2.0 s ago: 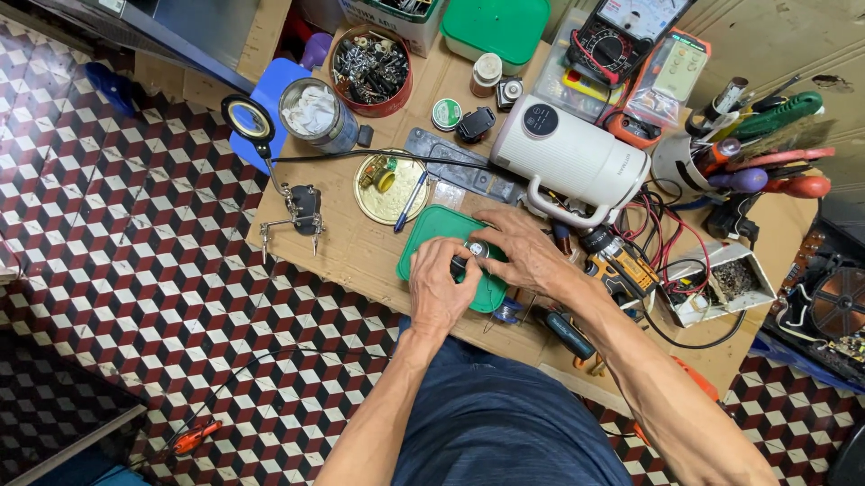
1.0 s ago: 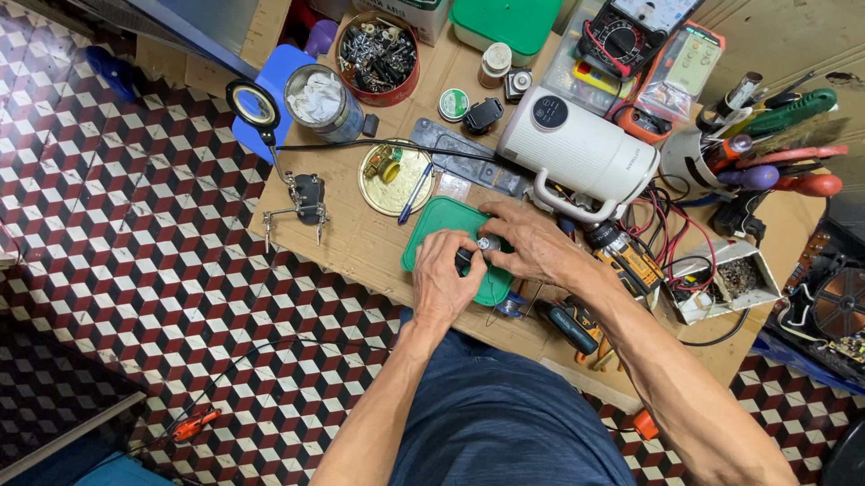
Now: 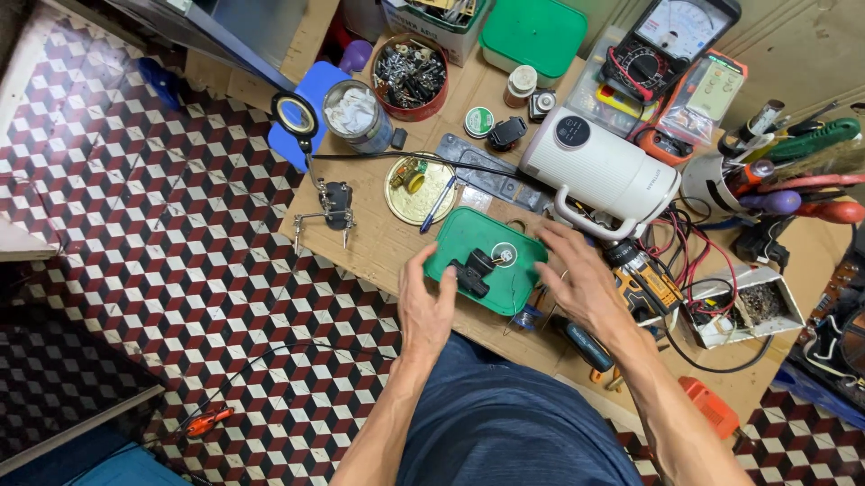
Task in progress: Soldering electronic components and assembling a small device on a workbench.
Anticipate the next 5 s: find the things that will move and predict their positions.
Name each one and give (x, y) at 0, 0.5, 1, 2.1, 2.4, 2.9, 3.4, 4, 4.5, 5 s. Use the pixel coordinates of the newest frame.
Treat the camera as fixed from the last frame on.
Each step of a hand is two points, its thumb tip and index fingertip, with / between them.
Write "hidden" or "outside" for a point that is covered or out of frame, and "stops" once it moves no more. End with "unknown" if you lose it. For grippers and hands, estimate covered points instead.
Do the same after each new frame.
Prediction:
black headlamp housing with wired silver reflector: (473, 273) (458, 264) (436, 269) (407, 171) (432, 175) (460, 147) (491, 155) (521, 148) (559, 142) (489, 162)
left hand: (450, 270)/(432, 248) (442, 270)/(436, 248) (426, 264)/(430, 248) (396, 161)/(409, 167) (423, 169)/(433, 142) (461, 117)/(478, 111) (498, 122)/(501, 126) (537, 91)/(533, 130) (553, 97)/(558, 119) (473, 152)/(494, 143)
right hand: (532, 277)/(529, 238) (471, 301)/(479, 278) (427, 295)/(444, 281) (470, 280)/(482, 267) (467, 208)/(480, 184) (471, 156)/(485, 129) (504, 166)/(514, 138) (533, 155)/(541, 132) (565, 150)/(566, 120) (512, 176)/(488, 164)

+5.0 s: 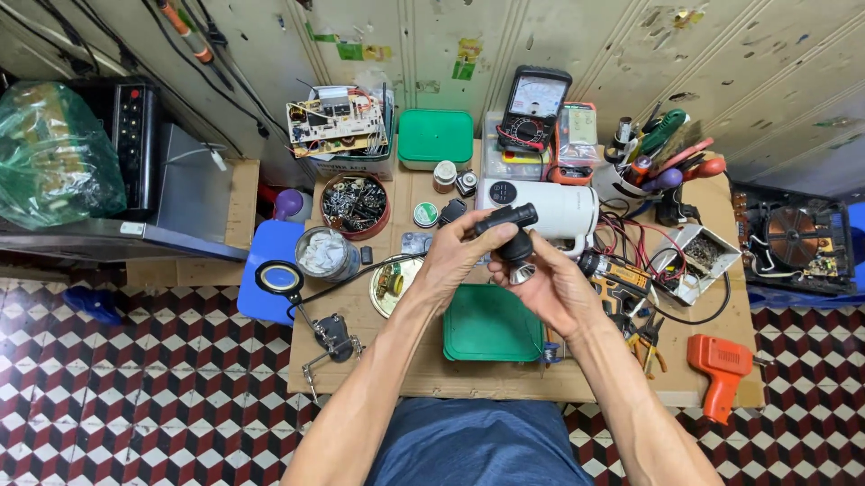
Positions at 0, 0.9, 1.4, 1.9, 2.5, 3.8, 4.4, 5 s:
black headlamp housing with wired silver reflector: (510, 232) (480, 255) (478, 255) (478, 257) (465, 259) (485, 289) (472, 285) (473, 294)
left hand: (506, 231)/(506, 217) (463, 247)/(474, 249) (461, 248)/(468, 248) (462, 248)/(470, 251) (447, 250)/(469, 258) (469, 277)/(483, 285) (448, 278)/(469, 273) (462, 293)/(469, 275)
right hand: (536, 234)/(508, 234) (502, 248)/(483, 255) (501, 247)/(481, 260) (500, 249)/(482, 261) (497, 253)/(484, 263) (497, 320)/(502, 278) (528, 300)/(501, 294) (540, 294)/(529, 288)

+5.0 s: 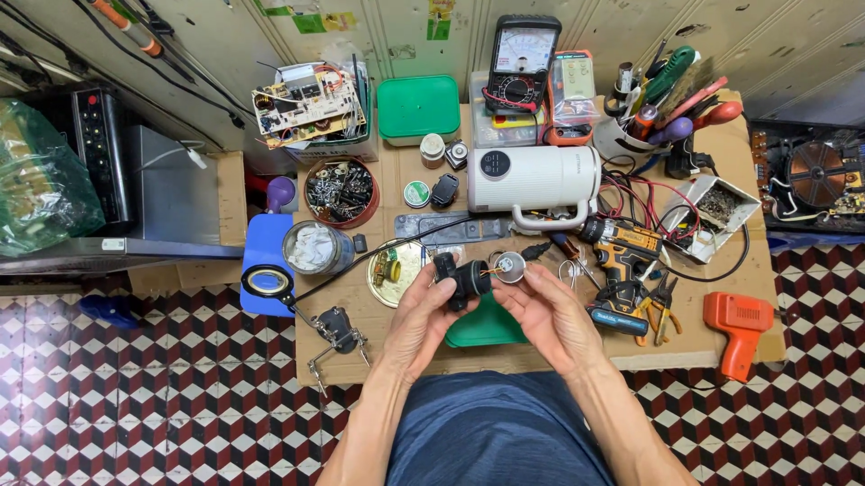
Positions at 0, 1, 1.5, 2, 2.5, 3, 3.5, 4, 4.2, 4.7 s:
black headlamp housing with wired silver reflector: (462, 279) (479, 299) (481, 301) (491, 308) stops
left hand: (448, 282)/(457, 259) (492, 325)/(464, 297) (490, 321)/(470, 276) (499, 316)/(480, 289) (516, 318)/(480, 290) (499, 323)/(482, 292) (504, 326)/(478, 291) (498, 329)/(480, 294) (498, 327)/(480, 294) (493, 305)/(486, 299)
right hand: (532, 272)/(522, 266) (533, 264)/(525, 265) (531, 265)/(523, 265) (520, 275)/(516, 275) (513, 273)/(510, 272) (514, 270)/(508, 273) (505, 275)/(499, 277) stops

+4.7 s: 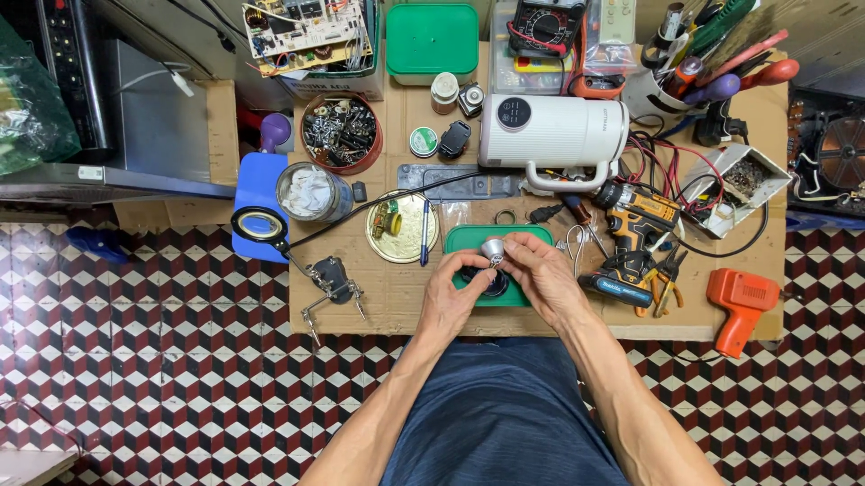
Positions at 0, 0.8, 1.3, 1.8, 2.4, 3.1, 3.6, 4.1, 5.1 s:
black headlamp housing with wired silver reflector: (489, 281) (496, 276) (499, 275) (499, 276) (494, 287) (493, 299) (504, 303) (508, 304) (510, 299)
left hand: (493, 275)/(487, 268) (472, 262)/(476, 259) (469, 257)/(475, 256) (466, 259)/(474, 257) (461, 271)/(471, 268) (458, 282)/(467, 280) (468, 284)/(478, 282) (474, 286)/(481, 284) (475, 279)/(483, 284)
right hand: (510, 242)/(502, 241) (498, 295)/(504, 254) (506, 291)/(505, 263) (509, 283)/(499, 272) (504, 296)/(494, 280) (500, 309)/(490, 288) (509, 321)/(506, 286) (512, 325)/(511, 287) (516, 317)/(511, 280)

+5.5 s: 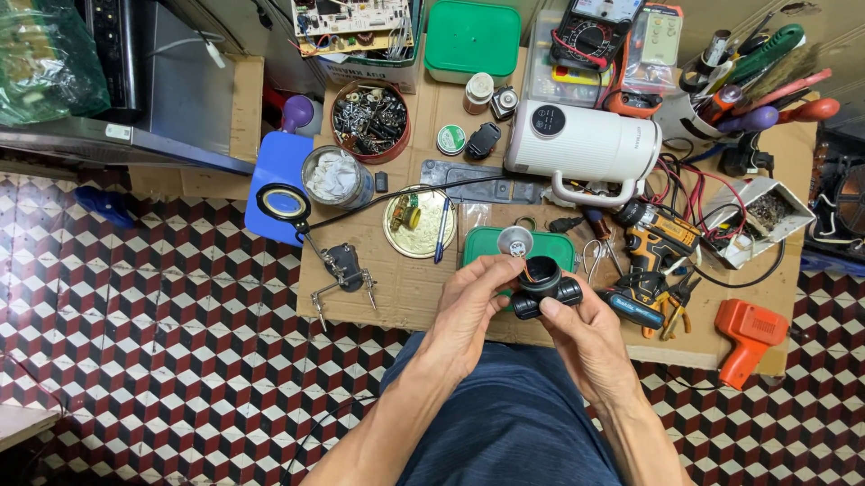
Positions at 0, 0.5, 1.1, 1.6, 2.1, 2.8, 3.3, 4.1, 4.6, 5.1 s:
black headlamp housing with wired silver reflector: (543, 285) (545, 285) (541, 282) (522, 287) (525, 290) (526, 287) (528, 282) (536, 279) (539, 279) (548, 275)
left hand: (513, 263)/(517, 266) (513, 263)/(517, 264) (506, 264)/(509, 263) (488, 271)/(494, 270) (488, 276)/(496, 276) (491, 272)/(498, 272) (498, 271)/(507, 264) (514, 273)/(514, 254) (522, 283)/(517, 249) (534, 286)/(530, 249)
right hand: (548, 303)/(540, 273) (550, 301)/(540, 278) (550, 296)/(537, 284) (532, 298)/(523, 285) (532, 302)/(525, 288) (533, 298)/(524, 285) (530, 297)/(538, 274) (530, 298)/(546, 271) (574, 316)/(576, 257) (572, 284)/(564, 251)

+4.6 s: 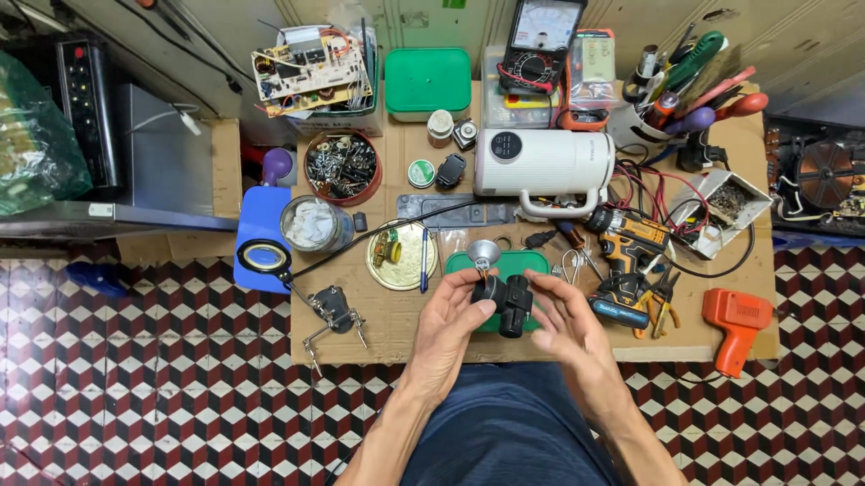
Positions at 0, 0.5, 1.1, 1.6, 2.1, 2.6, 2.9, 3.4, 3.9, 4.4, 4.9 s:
black headlamp housing with wired silver reflector: (506, 301) (515, 295) (528, 291) (539, 288) (551, 299) (548, 299) (548, 297) (547, 298) (541, 297) stops
left hand: (490, 307)/(484, 274) (502, 308)/(496, 272) (520, 304)/(513, 269) (539, 310)/(527, 268) (563, 319)/(550, 277) (562, 317)/(547, 274) (561, 317)/(545, 273) (560, 315)/(546, 273) (556, 313)/(539, 272) (558, 310)/(539, 269) (549, 313)/(532, 270)
right hand: (540, 334)/(538, 276) (538, 302)/(530, 269) (550, 299)/(539, 263) (570, 287)/(543, 256) (581, 303)/(555, 268) (578, 299)/(552, 264) (577, 301)/(552, 266) (574, 301)/(548, 263) (574, 298)/(547, 264) (569, 296)/(546, 261) (564, 301)/(538, 261)

